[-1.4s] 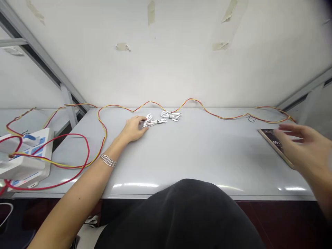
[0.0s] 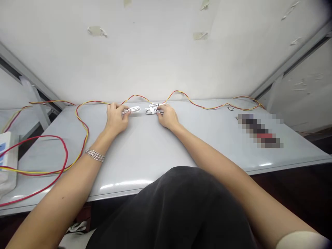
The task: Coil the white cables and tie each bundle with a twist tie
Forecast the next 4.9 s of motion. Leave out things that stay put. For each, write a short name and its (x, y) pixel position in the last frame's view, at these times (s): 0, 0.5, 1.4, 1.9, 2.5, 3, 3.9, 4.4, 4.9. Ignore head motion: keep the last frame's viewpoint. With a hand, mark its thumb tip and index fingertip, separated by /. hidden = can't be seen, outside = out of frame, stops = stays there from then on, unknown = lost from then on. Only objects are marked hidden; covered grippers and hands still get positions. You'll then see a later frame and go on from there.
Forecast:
coiled white cable bundle: (132, 110) (136, 112) (140, 112) (147, 111) (147, 113) (147, 112) (143, 112) (144, 113) (148, 117)
left hand: (130, 113)/(130, 110) (142, 114)/(139, 111) (142, 116)/(138, 104) (146, 118)/(140, 115) (146, 116)/(144, 117) (145, 116)/(144, 117) (141, 119)/(142, 121) (141, 119)/(142, 121) (145, 119)/(142, 123)
right hand: (159, 113)/(156, 109) (146, 117)/(144, 109) (140, 122)/(142, 117) (143, 119)/(145, 121) (142, 122)/(147, 122) (144, 121)/(149, 120) (143, 120)/(143, 122) (145, 120)/(143, 117) (146, 117)/(143, 111)

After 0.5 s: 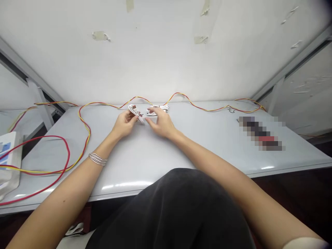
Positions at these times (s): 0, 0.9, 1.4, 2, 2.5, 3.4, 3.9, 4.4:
coiled white cable bundle: (136, 113) (141, 114) (147, 112) (148, 115) (147, 114) (144, 114) (145, 115) (149, 118)
left hand: (143, 116)/(140, 113) (143, 118)/(138, 106) (147, 120)/(141, 116) (147, 118)/(144, 118) (145, 117)/(144, 118) (142, 120)/(142, 122) stops
right hand: (146, 118)/(145, 111) (140, 123)/(143, 119) (144, 120)/(146, 122) (143, 123)/(148, 123) (144, 123)/(149, 122) (143, 121)/(143, 123) (145, 122)/(143, 118) (146, 119)/(144, 113)

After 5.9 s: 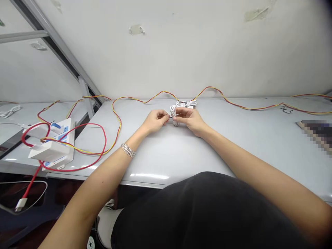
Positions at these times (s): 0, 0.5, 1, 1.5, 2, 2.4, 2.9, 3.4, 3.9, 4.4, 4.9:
right hand: (172, 119)/(171, 113) (171, 119)/(170, 113) (171, 120)/(170, 114) (171, 119)/(170, 114) (171, 121)/(170, 116) (175, 120)/(171, 120) (170, 112)/(173, 112) (167, 123)/(172, 103) (170, 119)/(170, 115) (174, 115)/(169, 111) (169, 120)/(167, 110)

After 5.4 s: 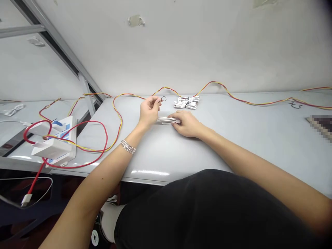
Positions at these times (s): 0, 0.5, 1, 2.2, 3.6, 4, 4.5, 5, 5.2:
black twist tie: (163, 99) (170, 106) (173, 110) stops
left hand: (163, 97)/(162, 102) (168, 106)/(166, 110) (172, 113)/(172, 113) (171, 108)/(172, 110) (175, 112)/(173, 110) (176, 113)/(172, 112) (175, 111)/(172, 111) (173, 114)/(173, 114) (174, 114)/(173, 114)
right hand: (174, 123)/(167, 120) (172, 116)/(170, 108) (174, 109)/(175, 114) (175, 111)/(175, 116) (178, 109)/(176, 110) (177, 110)/(176, 111) stops

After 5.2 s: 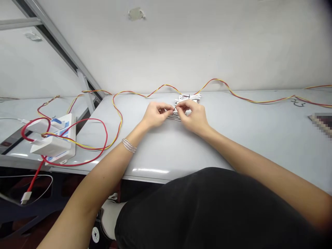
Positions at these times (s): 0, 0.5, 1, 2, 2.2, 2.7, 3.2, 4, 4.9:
left hand: (175, 112)/(174, 112) (177, 112)/(175, 113) (179, 110)/(174, 112) (177, 111)/(173, 111) (178, 110)/(173, 111) (180, 110)/(173, 111) (177, 106)/(171, 108) (175, 104)/(169, 106) (175, 105)/(169, 106)

